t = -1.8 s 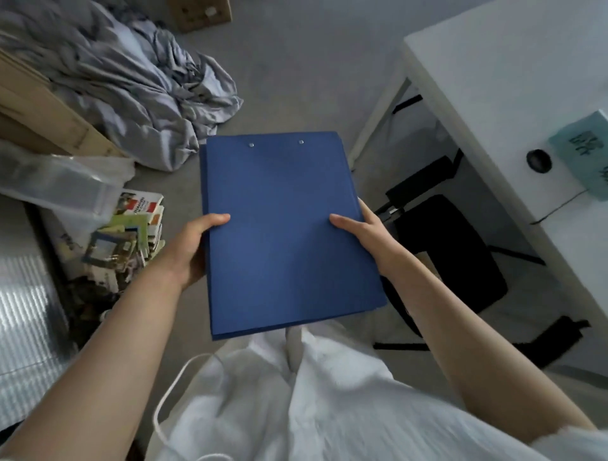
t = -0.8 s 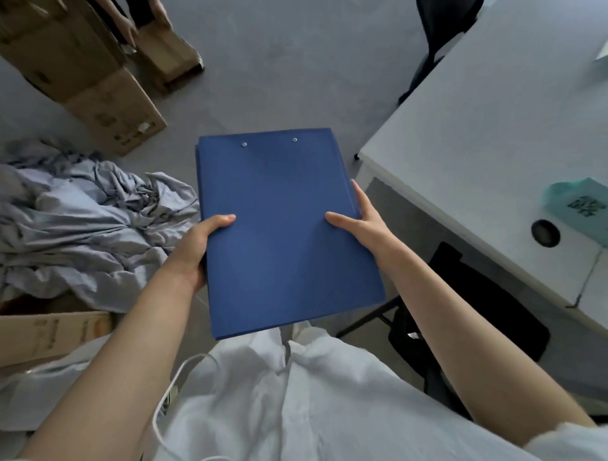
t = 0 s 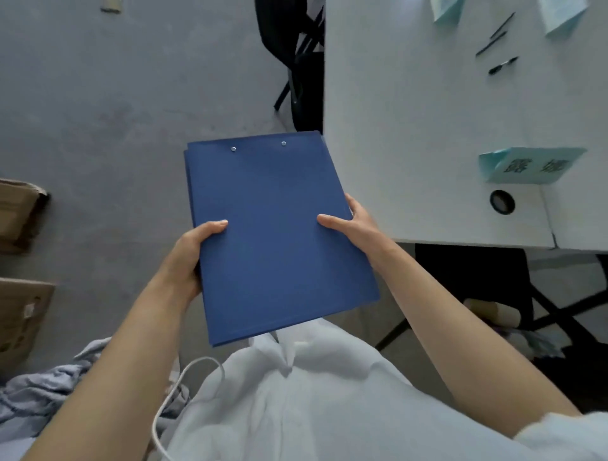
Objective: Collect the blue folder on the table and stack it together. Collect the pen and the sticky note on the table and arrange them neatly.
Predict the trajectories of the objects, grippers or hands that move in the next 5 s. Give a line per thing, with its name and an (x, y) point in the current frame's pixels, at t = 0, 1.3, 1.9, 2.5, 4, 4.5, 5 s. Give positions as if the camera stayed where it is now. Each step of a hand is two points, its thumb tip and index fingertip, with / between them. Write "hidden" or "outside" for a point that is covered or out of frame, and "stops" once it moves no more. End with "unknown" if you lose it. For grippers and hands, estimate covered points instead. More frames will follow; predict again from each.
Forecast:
stack of blue folders: (274, 235) (388, 146) (393, 160) (380, 161) (363, 208) (370, 210) (379, 231)
left hand: (228, 225)/(239, 227) (371, 40)/(390, 41) (373, 58)/(398, 52) (365, 81)/(388, 66) (391, 129)/(388, 132) (396, 116)/(406, 104) (395, 58)/(408, 61)
right hand: (316, 216)/(330, 196) (406, 96)/(445, 104) (401, 129)/(439, 124) (396, 137)/(423, 141) (390, 173)/(400, 194) (421, 179)/(423, 195) (440, 113)/(458, 126)

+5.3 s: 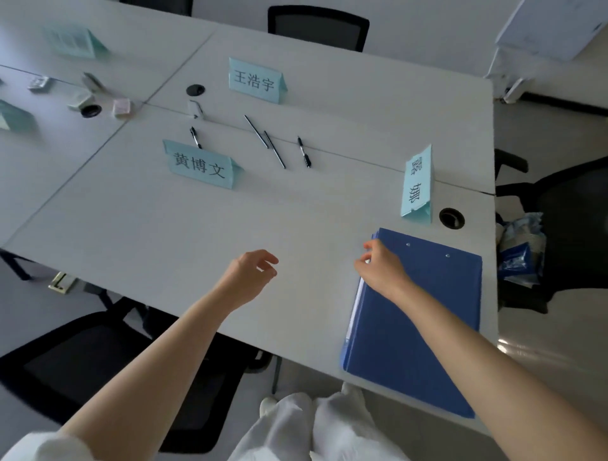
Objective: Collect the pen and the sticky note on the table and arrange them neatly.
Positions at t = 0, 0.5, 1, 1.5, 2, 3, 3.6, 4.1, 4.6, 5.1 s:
black click pen: (304, 152) (304, 152) (303, 150) (303, 152) (263, 117) (258, 117) (195, 161) (27, 327) outside outside
black click pen: (196, 139) (196, 139) (196, 139) (196, 139) (202, 127) (215, 101) (120, 180) outside outside outside
dark green pencil: (257, 132) (257, 132) (257, 132) (258, 131) (192, 125) (213, 101) (126, 182) outside outside outside
dark green pencil: (275, 150) (275, 150) (275, 150) (275, 150) (275, 150) (250, 110) (175, 151) outside outside outside
left hand: (268, 271)/(279, 265) (267, 170)/(272, 169) (273, 149)/(274, 149) (283, 155)/(278, 154) (196, 129)/(192, 128) (214, 106)/(208, 105) (122, 185)/(134, 186) outside outside outside
right hand: (359, 259)/(364, 244) (319, 164)/(322, 158) (304, 145)/(306, 144) (306, 150)/(307, 144) (261, 115)/(264, 119) (255, 115)/(260, 121) (182, 161)/(184, 165) outside/(1, 349) outside outside

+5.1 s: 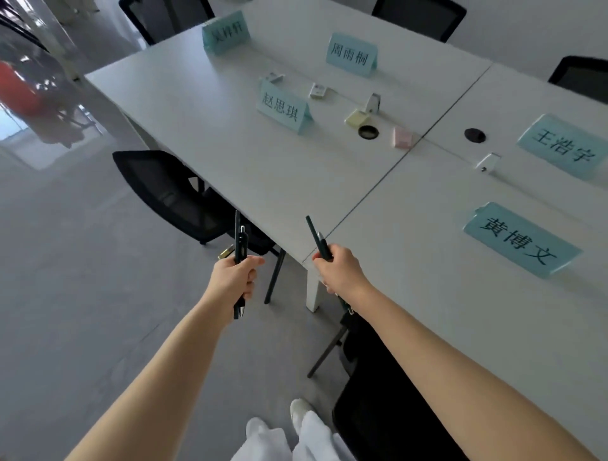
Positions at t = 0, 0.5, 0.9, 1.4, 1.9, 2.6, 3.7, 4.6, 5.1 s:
black click pen: (327, 253) (325, 171) (369, 124) (409, 117) (410, 131) (359, 69) (323, 88) (301, 92) (290, 187)
black click pen: (241, 261) (240, 155) (303, 86) (354, 85) (363, 100) (316, 45) (278, 63) (252, 65) (234, 131)
dark green pencil: (237, 242) (244, 147) (309, 85) (358, 87) (369, 102) (324, 48) (284, 67) (265, 71) (254, 137)
dark green pencil: (317, 240) (321, 164) (368, 114) (407, 115) (409, 129) (359, 61) (326, 83) (306, 85) (304, 182)
yellow sticky note pad: (357, 118) (357, 118) (357, 118) (357, 118) (362, 115) (318, 58) (279, 75) (264, 83) (248, 153)
pink sticky note pad: (403, 138) (403, 138) (403, 138) (403, 138) (402, 135) (353, 65) (317, 91) (292, 94) (280, 184)
pale green sticky note pad: (318, 91) (318, 91) (318, 91) (318, 91) (318, 91) (318, 91) (314, 94) (284, 99) (269, 184)
pale blue sticky note pad: (274, 78) (274, 78) (274, 78) (274, 78) (274, 78) (274, 78) (280, 76) (263, 90) (247, 159)
left hand: (260, 263)/(260, 265) (253, 170)/(255, 172) (309, 109)/(304, 109) (353, 103)/(347, 103) (366, 119)/(351, 111) (323, 61)/(309, 62) (282, 78)/(270, 73) (264, 84)/(255, 89) (249, 154)/(238, 158)
right hand: (318, 257)/(317, 263) (318, 176)/(312, 179) (361, 128)/(358, 133) (401, 123)/(412, 125) (394, 137)/(413, 139) (351, 63)/(359, 79) (309, 97)/(329, 92) (276, 98)/(301, 102) (262, 184)/(285, 195)

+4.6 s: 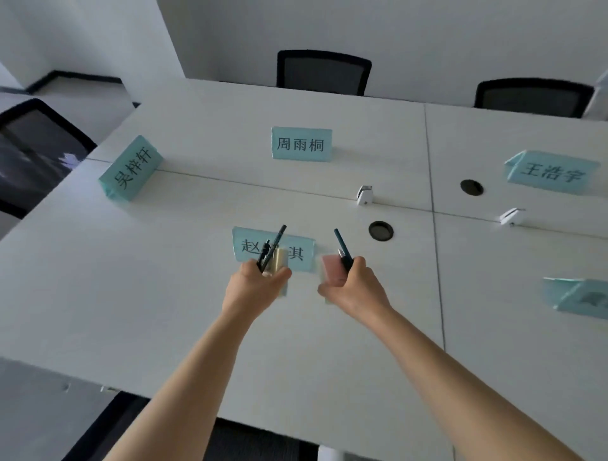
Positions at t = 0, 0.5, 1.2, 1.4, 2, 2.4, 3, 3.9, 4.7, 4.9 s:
black click pen: (347, 263) (461, 434) outside outside outside outside outside outside outside outside
black click pen: (263, 259) (342, 405) outside outside outside outside outside outside outside outside
dark green pencil: (273, 248) (377, 435) outside outside outside outside outside outside outside outside
dark green pencil: (343, 247) (486, 447) outside hidden outside outside outside outside outside outside
yellow sticky note pad: (276, 263) (363, 431) outside outside outside outside outside outside outside outside
pink sticky note pad: (333, 269) outside outside outside outside outside outside outside outside outside
pale green sticky note pad: (327, 282) outside outside outside outside outside outside outside hidden hidden
pale blue sticky note pad: (282, 276) (370, 442) outside outside outside outside outside outside outside outside
left hand: (283, 269)/(267, 275) (379, 445)/(349, 445) outside outside outside outside outside outside outside outside
right hand: (319, 288)/(347, 273) outside outside outside outside outside outside outside outside outside

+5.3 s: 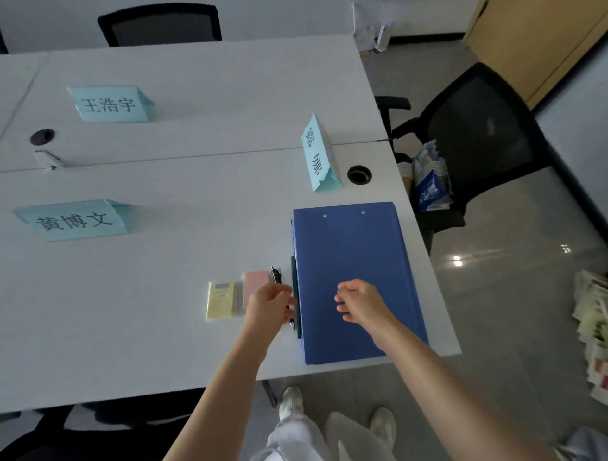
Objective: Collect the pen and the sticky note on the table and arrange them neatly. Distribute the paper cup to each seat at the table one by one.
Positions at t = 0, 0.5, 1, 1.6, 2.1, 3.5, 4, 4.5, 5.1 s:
stack of brown paper cups: (406, 176) (406, 176) (406, 176) (406, 176) (406, 176) (458, 138) (454, 143) (419, 164) (419, 180)
brown paper cup: hidden hidden hidden hidden hidden hidden (435, 136) (382, 119) (363, 153)
left hand: (281, 297)/(292, 294) (438, 300)/(445, 293) (493, 253)/(495, 242) (447, 164)/(434, 162) (410, 183)/(390, 176) (475, 144)/(451, 111) (476, 148)/(451, 111) (445, 163)/(411, 143) (446, 174)/(412, 162)
right hand: (344, 294)/(340, 297) (496, 288)/(489, 286) (527, 228)/(519, 225) (464, 142)/(455, 144) (408, 152)/(404, 154) (470, 115)/(462, 114) (464, 114)/(450, 123) (398, 104)/(396, 93) (390, 151)/(380, 126)

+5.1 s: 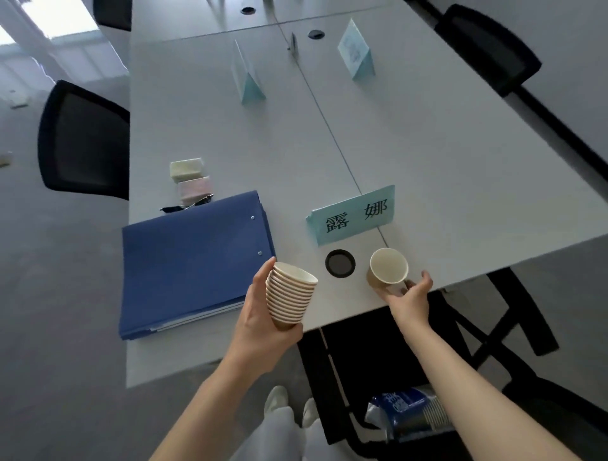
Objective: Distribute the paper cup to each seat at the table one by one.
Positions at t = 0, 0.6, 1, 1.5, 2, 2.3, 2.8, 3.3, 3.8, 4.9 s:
stack of brown paper cups: (288, 296) (128, 348) outside outside outside outside outside (55, 26) (56, 30) outside
brown paper cup: hidden hidden outside outside outside (15, 116) (106, 83) (180, 95) (184, 105) (184, 105)
left hand: (298, 328)/(277, 260) (162, 373)/(113, 304) outside outside outside outside outside (65, 48)/(66, 18) (63, 49)/(70, 24) outside
right hand: (373, 287)/(419, 274) (150, 330)/(141, 308) outside outside outside outside/(6, 99) (65, 66)/(96, 68) (151, 82)/(176, 84) (108, 82)/(131, 90) outside

